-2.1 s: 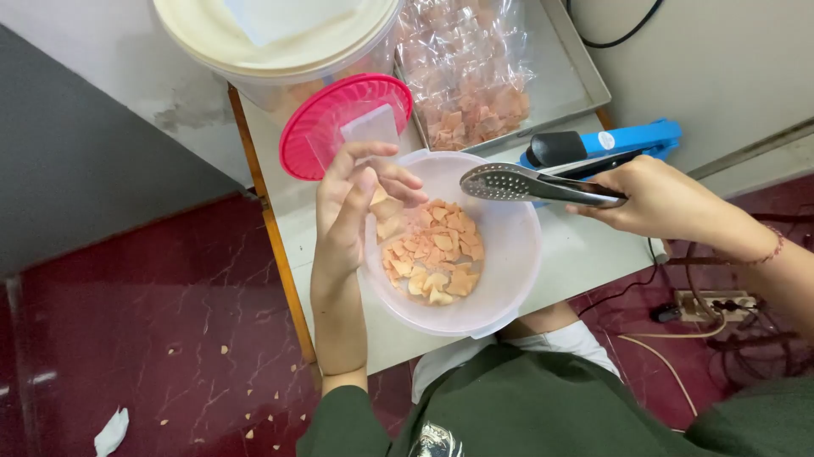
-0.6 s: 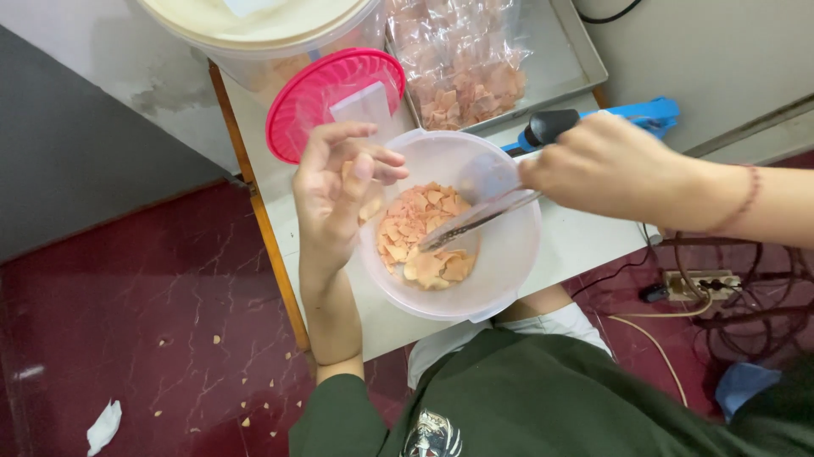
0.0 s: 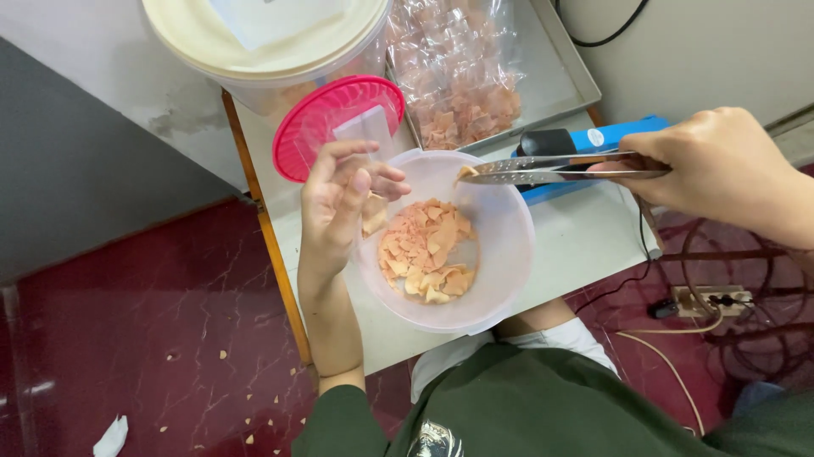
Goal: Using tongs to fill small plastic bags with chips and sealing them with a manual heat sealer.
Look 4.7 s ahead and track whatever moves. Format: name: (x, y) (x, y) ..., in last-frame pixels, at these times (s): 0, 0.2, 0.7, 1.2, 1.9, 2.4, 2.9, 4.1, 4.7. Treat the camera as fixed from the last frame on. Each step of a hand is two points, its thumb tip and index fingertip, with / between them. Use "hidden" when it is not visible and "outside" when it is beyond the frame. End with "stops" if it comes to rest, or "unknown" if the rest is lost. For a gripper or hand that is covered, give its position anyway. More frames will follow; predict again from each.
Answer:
perforated metal tongs: (566, 168) (568, 156) (560, 161) (510, 188) (464, 205) (602, 108) (570, 86) (522, 191) (457, 230)
small clear plastic bag of chips: (370, 201) (375, 198) (357, 203) (369, 205) (361, 198) (376, 191) (400, 195) (374, 197) (372, 189)
left hand: (366, 173)/(375, 151) (384, 181)/(391, 154) (365, 189)/(373, 163) (380, 198)/(390, 169) (366, 186)/(375, 156) (382, 181)/(389, 152) (414, 202)/(423, 170) (383, 204)/(398, 173) (381, 195)/(392, 166)
right hand: (602, 169)/(643, 168) (605, 162)/(649, 156) (602, 135)/(675, 148) (489, 185)/(487, 216) (517, 178)/(524, 205) (662, 117)/(716, 115) (631, 92)/(715, 90) (494, 194)/(499, 220) (493, 197)/(478, 200)

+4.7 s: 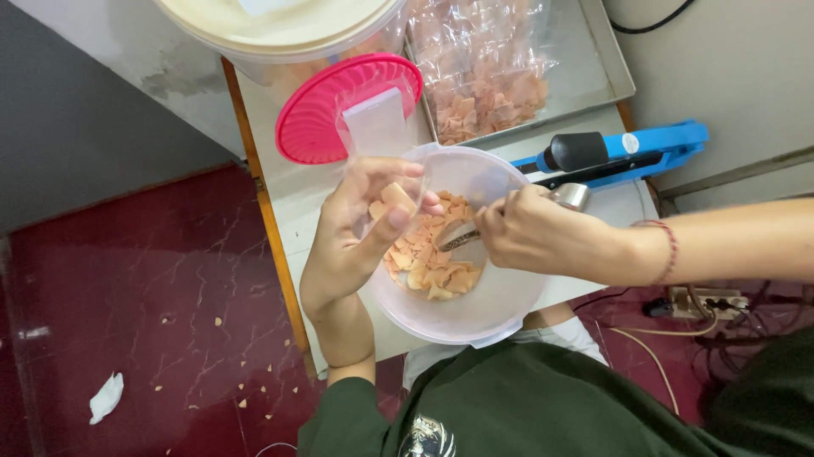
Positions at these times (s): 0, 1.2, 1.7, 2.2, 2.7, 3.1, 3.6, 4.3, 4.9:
perforated metal tongs: (473, 234) (544, 185) (590, 148) (574, 136) (541, 162) (535, 167) (525, 164) (546, 141) (555, 174)
small clear plastic bag of chips: (393, 199) (373, 192) (376, 183) (403, 205) (415, 223) (415, 228) (418, 220) (346, 190) (347, 181)
large pale orange chip: hidden (465, 171) (497, 121) (486, 107) (451, 148) (447, 158) (437, 184) (332, 170) (323, 160)
left hand: (403, 209)/(417, 174) (359, 185)/(377, 141) (413, 185)/(394, 121) (437, 220)/(432, 148) (440, 249)/(445, 183) (440, 254)/(449, 185) (435, 256)/(437, 170) (384, 183)/(368, 123) (352, 150)/(382, 120)
right hand: (517, 203)/(499, 203) (572, 218)/(558, 193) (609, 196)/(636, 197) (594, 188)/(640, 196) (570, 205)/(585, 205) (567, 212)/(567, 196) (560, 211)/(549, 168) (574, 201)/(573, 198) (580, 212)/(572, 176)

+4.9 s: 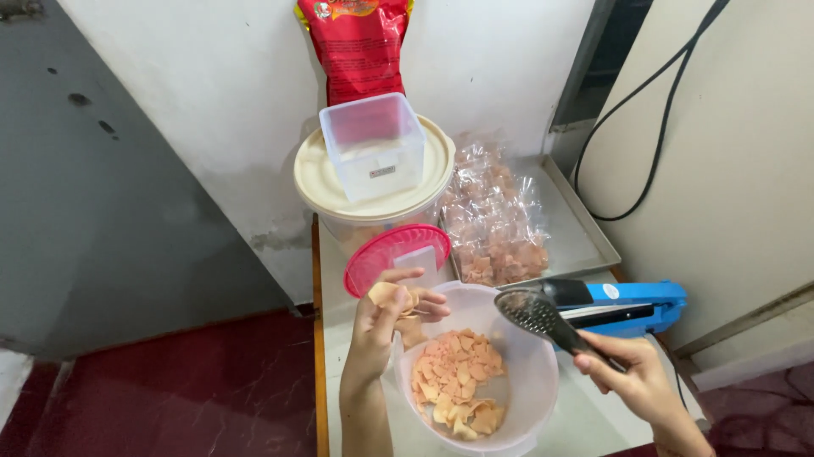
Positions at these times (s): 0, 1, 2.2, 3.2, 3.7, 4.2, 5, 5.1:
perforated metal tongs: (553, 326) (466, 381) (514, 390) stops
small clear plastic bag of chips: (399, 308) (418, 333) outside outside outside outside (624, 424) (629, 427)
left hand: (405, 289)/(424, 274) (409, 308)/(439, 310) outside/(564, 401) outside/(572, 437) (571, 456)/(572, 438) (586, 442)/(586, 427) (629, 422)/(606, 385) (632, 422)/(607, 385)
right hand: (579, 359)/(569, 329) (473, 401)/(489, 365) outside outside outside (633, 430)/(613, 420) (649, 399)/(633, 385) (652, 400)/(636, 387)

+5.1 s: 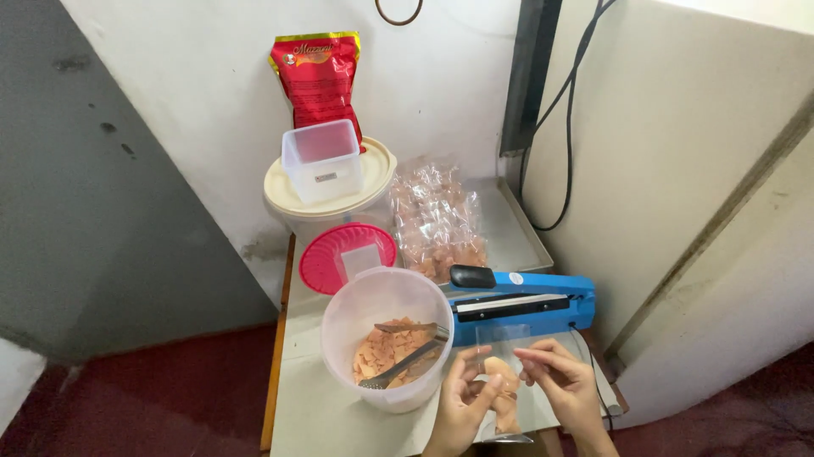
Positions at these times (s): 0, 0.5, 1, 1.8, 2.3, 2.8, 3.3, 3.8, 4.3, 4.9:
right hand: (527, 363)/(514, 353) (523, 362)/(510, 354) (517, 361)/(507, 354) (516, 365)/(509, 354) (518, 358)/(508, 347) (512, 358)/(502, 348) (515, 355)/(506, 344) (600, 376)/(688, 347) (588, 376)/(647, 335) (611, 390)/(697, 395)

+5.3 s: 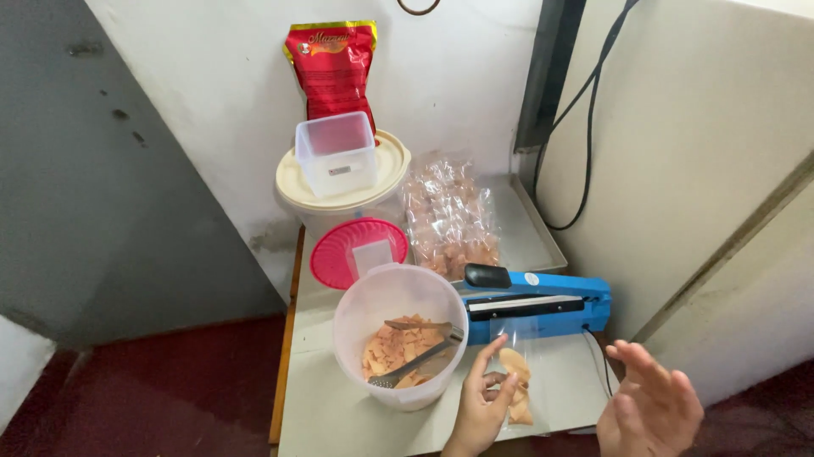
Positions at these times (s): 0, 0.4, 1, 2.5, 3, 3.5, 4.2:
small clear plastic bag of chips: (516, 377) (514, 378) (519, 376) hidden (511, 345) (504, 352) (503, 355)
right hand: (626, 400)/(680, 379) (540, 362)/(529, 340) (534, 352)/(522, 338) unknown

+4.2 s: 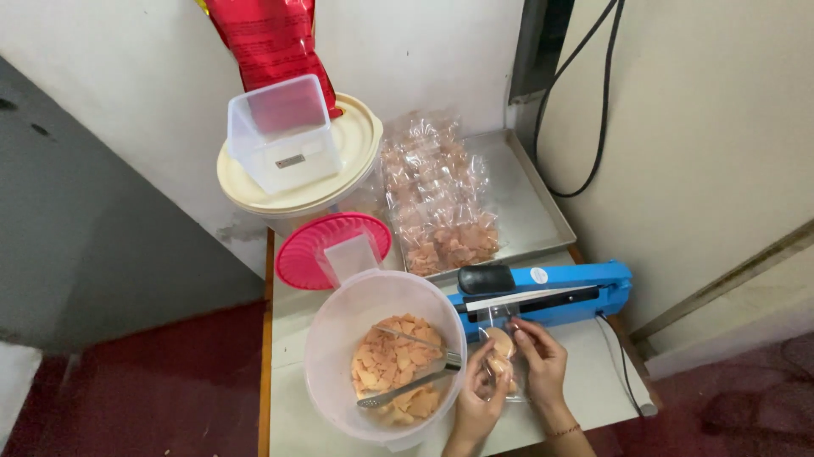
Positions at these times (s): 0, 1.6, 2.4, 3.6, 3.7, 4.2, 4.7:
small clear plastic bag of chips: (501, 353) (502, 348) (501, 348) (505, 335) stops
left hand: (510, 375)/(492, 342) (518, 376)/(496, 342) (517, 377)/(494, 336) (526, 379)/(488, 328) (527, 379)/(486, 325) (526, 375)/(487, 326) (523, 371)/(487, 324)
right hand: (517, 334)/(513, 320) (516, 329)/(514, 320) (513, 334)/(506, 318) (520, 317)/(499, 302) (521, 318)/(502, 305) (538, 298)/(522, 282) (454, 249)/(443, 247)

